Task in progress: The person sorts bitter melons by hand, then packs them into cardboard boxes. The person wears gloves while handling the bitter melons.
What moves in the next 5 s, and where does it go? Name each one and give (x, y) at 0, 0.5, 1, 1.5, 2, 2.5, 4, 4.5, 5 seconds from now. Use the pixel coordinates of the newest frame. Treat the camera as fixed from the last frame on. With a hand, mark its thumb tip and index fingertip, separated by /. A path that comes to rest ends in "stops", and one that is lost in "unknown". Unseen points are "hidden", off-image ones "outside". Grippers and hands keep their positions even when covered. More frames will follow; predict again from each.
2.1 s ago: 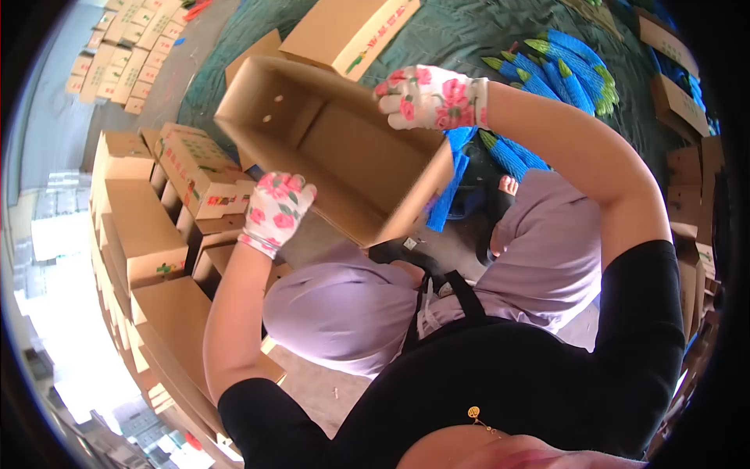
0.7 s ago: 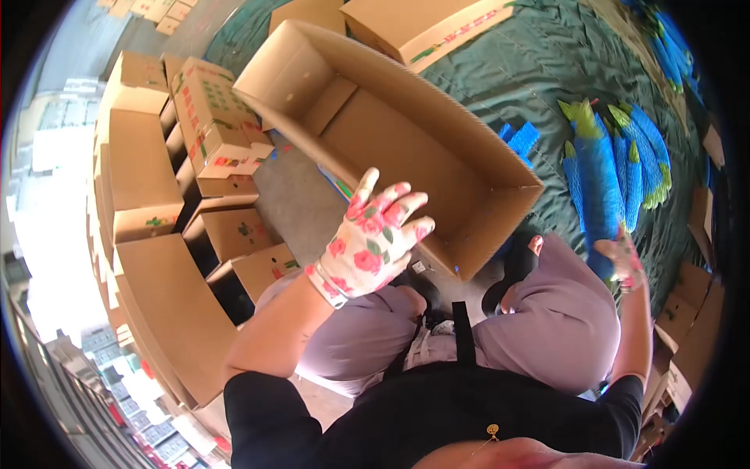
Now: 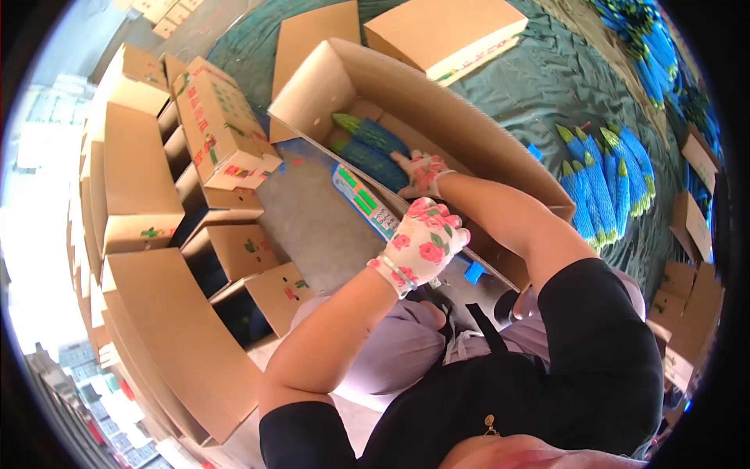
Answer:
pair of netted bitter melons: (369, 150) (400, 171) (400, 171) (400, 171) (400, 171) (400, 171) hidden hidden hidden
netted bitter melon: (580, 208) (580, 208) (580, 208) (558, 224) (559, 222) (634, 152) (389, 140) (467, 139) hidden
netted bitter melon: hidden hidden hidden (573, 199) (573, 199) (661, 145) (525, 189) (467, 197) (459, 204)
left hand: (450, 247)/(453, 246) (469, 256)/(477, 230) (490, 168)/(483, 160) (484, 166)/(480, 160) (457, 176)/(464, 167) (445, 242)/(440, 207) (519, 218)/(554, 153) (478, 214)/(494, 182) (468, 219)/(474, 187)
right hand: (401, 192)/(401, 148) (608, 162)/(607, 152) (603, 213)/(610, 202) (572, 242)/(578, 227) (574, 244)/(577, 228) (661, 229)/(651, 172) (515, 143)/(485, 131) (602, 202)/(605, 192) (585, 228)/(585, 224)

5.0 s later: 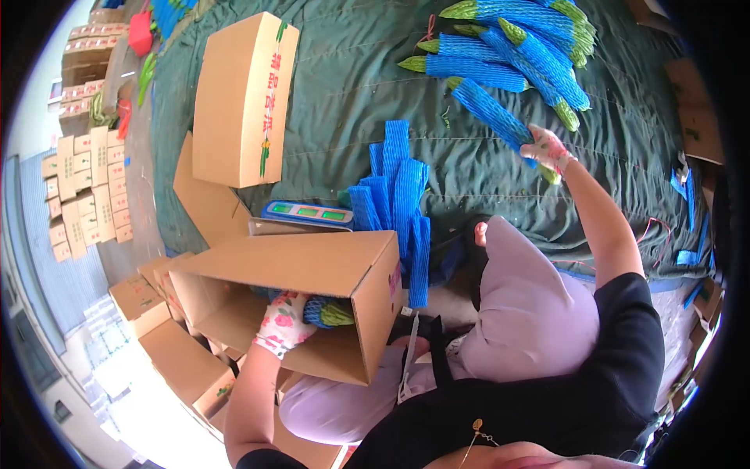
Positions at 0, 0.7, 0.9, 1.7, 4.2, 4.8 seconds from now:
cardboard box: (287, 299) (287, 299) (287, 299) (287, 299) (272, 306) (211, 357)
netted bitter melon: (498, 123) (233, 331) (169, 378) (302, 340) hidden hidden
netted bitter melon: (469, 72) (469, 72) (456, 69) (487, 80) hidden hidden
left hand: (320, 325)/(314, 288) (210, 360)/(187, 284) (160, 414)/(125, 352) (295, 320)/(280, 299) (269, 339)/(272, 340) (181, 403)/(184, 401)
right hand: (522, 153)/(523, 141) (433, 127)/(427, 98) (485, 90)/(487, 66) (560, 197)/(545, 124) (252, 274)/(255, 264) (167, 368)/(167, 357)

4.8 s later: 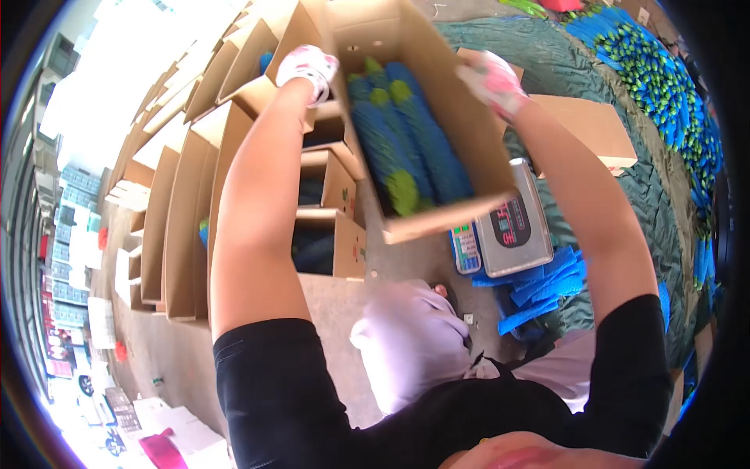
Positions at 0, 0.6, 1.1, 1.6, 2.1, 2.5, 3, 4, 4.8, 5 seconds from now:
cardboard box: (416, 123) (328, 91) (356, 51) stops
cardboard box: (586, 131) (586, 131) (586, 131) (573, 147) (596, 170) (603, 196) (524, 201) (514, 211) stops
left hand: (329, 61)/(317, 66) (347, 159)/(342, 161) (439, 171)/(435, 163) (490, 212)/(498, 200) (600, 160)/(594, 153) (586, 162)/(590, 158) (388, 242)/(386, 238) (394, 301)/(395, 300) (653, 361)/(656, 347) (634, 364)/(636, 361)
right hand: (459, 69)/(463, 70) (524, 208)/(520, 191) (581, 222)/(579, 208) (550, 171)/(561, 147) (597, 297)/(605, 277) (659, 294)/(680, 261) (553, 287)/(555, 282) (660, 299)/(667, 286) (610, 365)/(632, 357) (609, 359)/(631, 355)

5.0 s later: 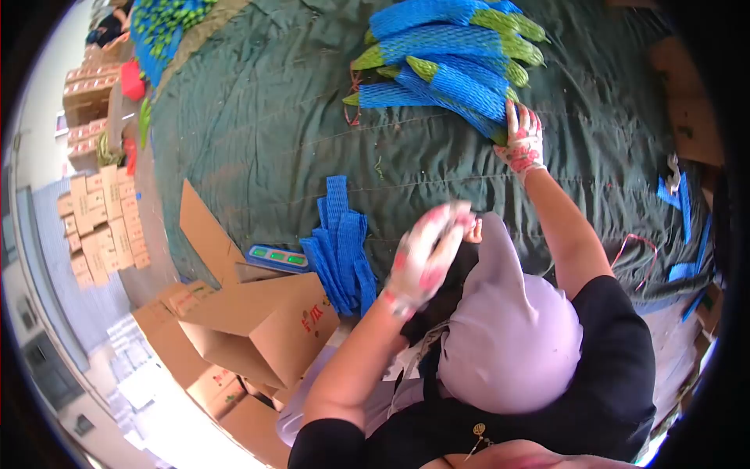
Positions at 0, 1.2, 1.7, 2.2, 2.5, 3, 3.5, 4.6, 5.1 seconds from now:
pair of netted bitter melons: (463, 94) (204, 352) (219, 408) (235, 422) (239, 417) (221, 412) (214, 354) hidden hidden
pair of netted bitter melons: (445, 23) (425, 14) (338, 203) (218, 361) (242, 333) (223, 369) (223, 369) hidden hidden
pair of netted bitter melons: hidden hidden hidden hidden hidden hidden (257, 315) (408, 93) (411, 147)
left hand: (454, 233)/(459, 209) (173, 389)/(166, 312) (194, 438)/(174, 405) (218, 446)/(200, 421) (220, 439)/(204, 414) (206, 435)/(190, 409) (212, 382)/(187, 351) (325, 276)/(335, 269) (402, 169)/(415, 167)
right hand: (500, 146)/(509, 98) (483, 48)/outside (379, 249)/(373, 163) (220, 378)/(222, 340) (250, 347)/(242, 312) (217, 370)/(214, 348) (207, 347)/(171, 304) (450, 103)/(446, 86) (444, 194)/(433, 139)

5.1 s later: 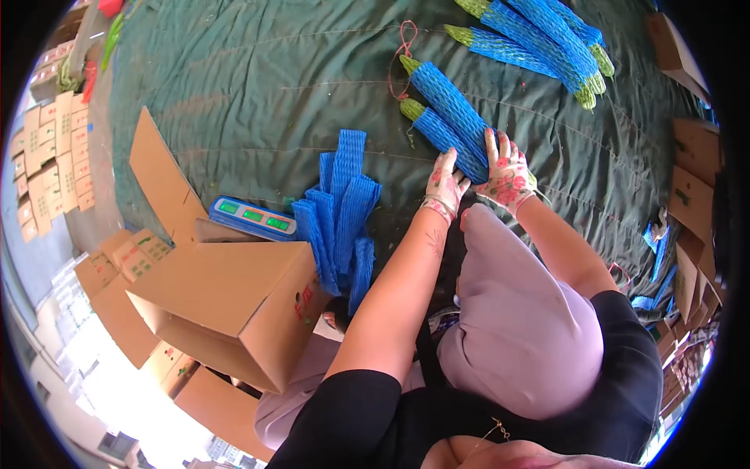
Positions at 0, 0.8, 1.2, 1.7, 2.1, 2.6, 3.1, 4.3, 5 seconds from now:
pair of netted bitter melons: (451, 123) (166, 409) (192, 338) (197, 322) (201, 310) (207, 295) stops
netted bitter melon: (506, 52) (506, 52) (506, 52) (506, 52) (506, 52) (506, 52) (506, 52) (491, 7) (176, 370)
netted bitter melon: hidden hidden hidden hidden hidden hidden hidden (225, 284) (144, 397)
left hand: (449, 148)/(453, 146) (346, 452)/(346, 446) (325, 437)/(331, 433) (340, 432)/(349, 421) (403, 379)/(403, 354) (287, 423)/(284, 414) (279, 401)/(260, 378) (246, 309)/(247, 300) (144, 429)/(143, 427)
right hand: (482, 187)/(491, 127) outside/(214, 396) (194, 365)/(179, 328) (200, 338)/(181, 313) (191, 341)/(174, 325) (199, 315)/(175, 289) (509, 188)/(501, 164) (617, 141)/(589, 112) (196, 420)/(190, 374)

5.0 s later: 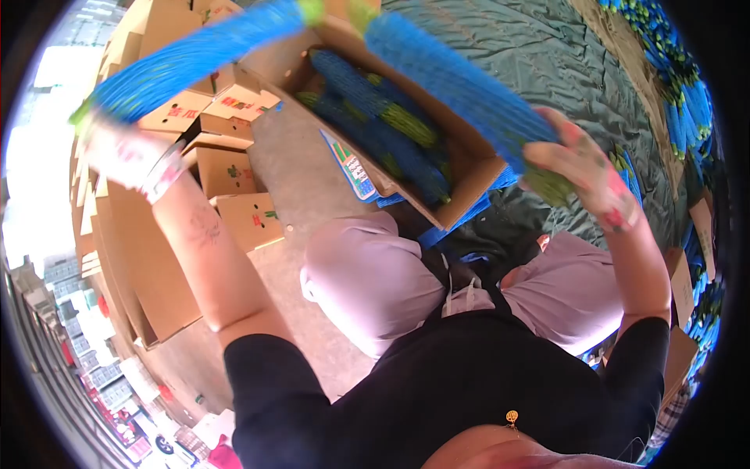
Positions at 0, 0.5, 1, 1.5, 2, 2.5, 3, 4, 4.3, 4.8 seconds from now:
cardboard box: (375, 123) (375, 123) (375, 123) (364, 116) (272, 243) (256, 355) (205, 361) (168, 254) (148, 252) (167, 229)
netted bitter melon: (463, 94) (382, 136) hidden hidden hidden hidden hidden hidden hidden hidden
netted bitter melon: (193, 61) (93, 233) (598, 145) (610, 194) (591, 196) (565, 179) (568, 178) (292, 205) (230, 231) (354, 105)
left hand: (110, 95)/(105, 96) (63, 287)/(66, 288) (293, 95)/(296, 55) (306, 144)/(303, 129) (276, 274)/(265, 272) (262, 376)/(254, 379) (152, 346)/(147, 340) (146, 239)/(145, 242) (129, 240)/(130, 252) (136, 232)/(122, 235)
right hand: (532, 148)/(522, 121) (404, 153)/(397, 123) (579, 212)/(581, 177) (592, 235)/(594, 208) (579, 226)/(580, 207) (560, 228)/(555, 203) (558, 223)/(556, 205) (289, 219)/(292, 218) (217, 243)/(225, 242) (368, 142)/(372, 129)

